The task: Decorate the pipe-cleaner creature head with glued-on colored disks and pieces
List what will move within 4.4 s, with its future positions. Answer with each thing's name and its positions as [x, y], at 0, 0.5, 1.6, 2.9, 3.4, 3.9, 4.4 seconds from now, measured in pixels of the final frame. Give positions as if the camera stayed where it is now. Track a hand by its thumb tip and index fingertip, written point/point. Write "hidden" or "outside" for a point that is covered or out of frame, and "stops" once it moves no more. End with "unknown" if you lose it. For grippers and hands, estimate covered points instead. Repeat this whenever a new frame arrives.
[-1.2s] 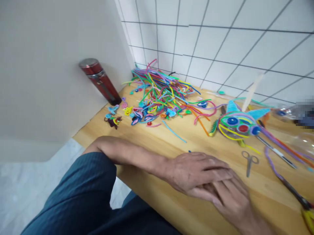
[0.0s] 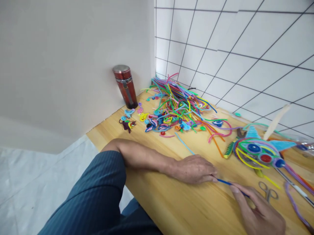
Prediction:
short dark blue pipe cleaner: [226, 182] [222, 174] [209, 171] [234, 179] stops
left hand: [217, 184]/[212, 179] [215, 174]/[210, 175] [213, 175]/[204, 176] outside/[242, 222] [227, 205]/[232, 188] [218, 116]/[214, 118] [220, 114]/[216, 116]
right hand: [233, 187]/[230, 186] [244, 181]/[241, 184] [232, 177]/[231, 181] [200, 186]/[200, 179] [217, 195]/[210, 187] [213, 195]/[207, 191] [215, 193]/[210, 191]

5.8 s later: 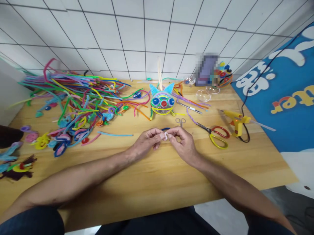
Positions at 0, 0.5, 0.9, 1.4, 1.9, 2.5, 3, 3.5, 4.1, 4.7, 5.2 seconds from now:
small pale pink pipe cleaner piece: [165, 136] [166, 138] [164, 139] [163, 141] [166, 139] [165, 141] [164, 140] [164, 138] [164, 143] [163, 137] [165, 139]
left hand: [166, 135]/[164, 138] [166, 137]/[165, 140] [165, 137]/[163, 141] [164, 138]/[162, 142] [166, 138]/[165, 143] [167, 142]/[163, 147] [165, 139]/[161, 143] [164, 137]/[162, 140] [165, 140]/[160, 144] [163, 135]/[159, 140] [164, 138]/[160, 141]
right hand: [168, 134]/[167, 135] [166, 137]/[167, 136] [165, 139]/[166, 139] [166, 140]/[165, 140] [168, 137]/[166, 136] [168, 139]/[166, 141] [168, 140]/[166, 141] [167, 137]/[166, 137] [167, 138]/[166, 141] [164, 139]/[164, 138] [165, 140]/[165, 144]

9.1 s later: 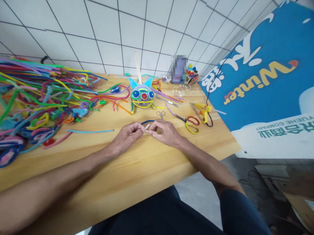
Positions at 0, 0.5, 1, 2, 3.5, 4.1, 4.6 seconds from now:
small pale pink pipe cleaner piece: [146, 129] [146, 128] [143, 123] [137, 117] [140, 120] stops
scissors with red and yellow handles: [186, 121] [187, 121] [187, 117] [148, 126] [151, 128] [150, 129] [155, 128]
left hand: [146, 131]/[142, 134] [144, 130]/[140, 133] [143, 125]/[140, 129] [137, 117]/[137, 122] [140, 121]/[140, 125] stops
right hand: [152, 129]/[153, 131] [192, 122]/[191, 122] [193, 118]/[192, 114] [144, 135]/[149, 130] [146, 137]/[151, 132] [146, 136]/[151, 132] [152, 136]/[157, 132]

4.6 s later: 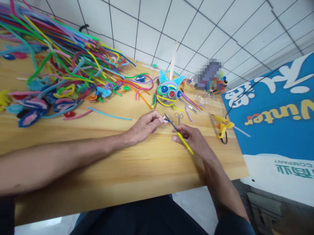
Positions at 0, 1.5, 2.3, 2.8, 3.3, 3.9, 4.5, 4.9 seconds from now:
small pale pink pipe cleaner piece: [164, 120] [168, 129] [167, 128] [167, 129] [167, 129] [167, 132] [168, 130] [167, 128]
scissors with red and yellow handles: [178, 131] [203, 135] stops
left hand: [164, 120]/[162, 124] [169, 130]/[164, 132] [167, 129]/[162, 132] [166, 130]/[163, 132] [169, 131]/[164, 132] [168, 135]/[163, 135] [169, 130]/[165, 131] [165, 129]/[164, 131]
right hand: [170, 138]/[174, 135] [171, 128]/[174, 126] [169, 129]/[169, 127] [168, 130]/[167, 130] [169, 129]/[168, 129] [168, 130]/[170, 134] [167, 131]/[169, 129] [167, 130]/[168, 129]

